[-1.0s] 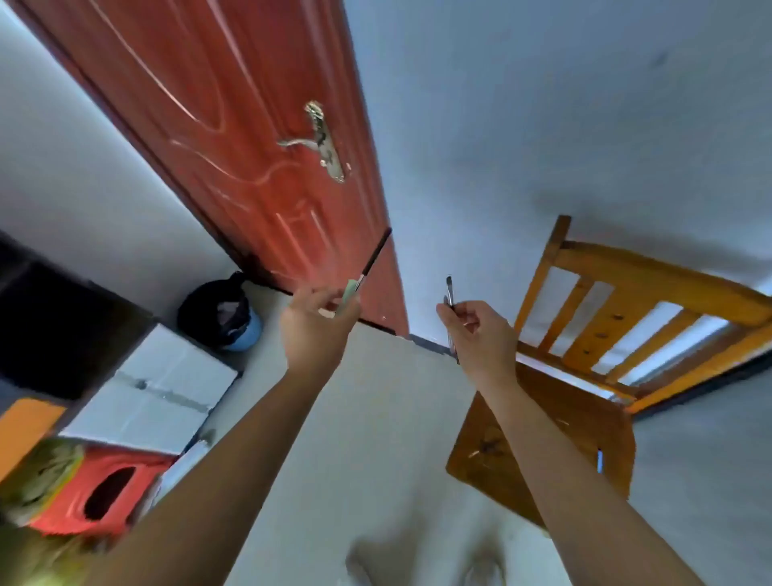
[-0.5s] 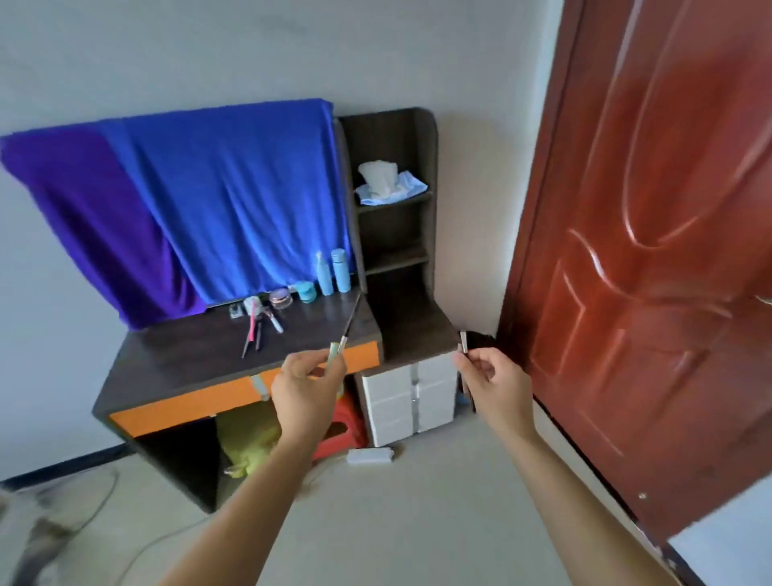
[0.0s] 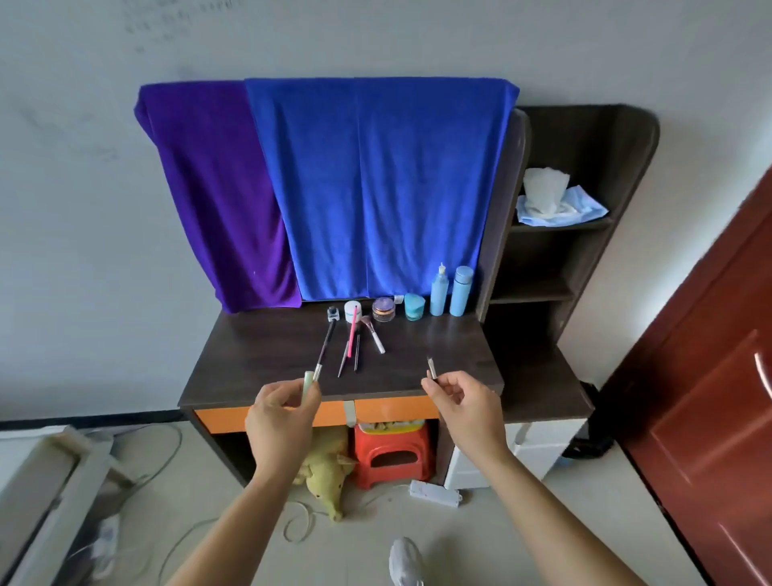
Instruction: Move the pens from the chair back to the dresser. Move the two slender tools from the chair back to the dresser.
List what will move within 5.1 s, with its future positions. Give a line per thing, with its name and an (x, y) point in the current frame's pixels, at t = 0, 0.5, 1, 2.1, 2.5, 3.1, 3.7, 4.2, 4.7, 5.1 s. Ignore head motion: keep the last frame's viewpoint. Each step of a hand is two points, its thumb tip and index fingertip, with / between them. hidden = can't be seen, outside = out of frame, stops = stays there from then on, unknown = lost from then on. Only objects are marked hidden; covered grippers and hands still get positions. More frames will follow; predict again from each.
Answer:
black makeup brush with silver band: (324, 347) (317, 304) (320, 335) stops
short pale green tube: (308, 383) (306, 316) (315, 350) hidden hidden hidden hidden hidden hidden hidden
small dark brush with metal tip: (433, 373) (375, 312) (364, 342) hidden hidden hidden hidden hidden hidden hidden
left hand: (316, 380)/(319, 390) (309, 312)/(311, 321) (319, 340)/(315, 350) (402, 299)/(411, 275) (638, 519)/(655, 458) unknown
right hand: (426, 381)/(434, 389) (369, 311)/(375, 320) (365, 328)/(371, 338) (480, 367)/(519, 354) outside unknown

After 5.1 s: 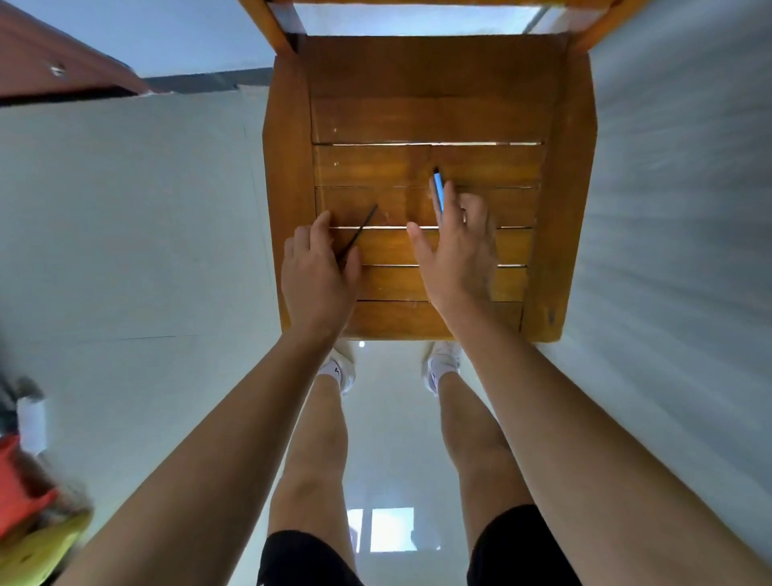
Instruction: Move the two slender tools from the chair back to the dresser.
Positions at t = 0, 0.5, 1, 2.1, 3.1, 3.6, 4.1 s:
thin black liner brush: (351, 240) (356, 245) (329, 245) hidden outside outside outside
blue pen: (442, 203) (427, 222) (443, 248) hidden outside outside outside
tan cosmetic pencil: (434, 202) (412, 208) (421, 221) hidden hidden outside outside
left hand: (356, 242)/(327, 216) (358, 245)/(349, 230) (330, 263)/(327, 243) unknown
right hand: (410, 219)/(450, 183) (415, 217)/(426, 214) (423, 231)/(437, 227) unknown

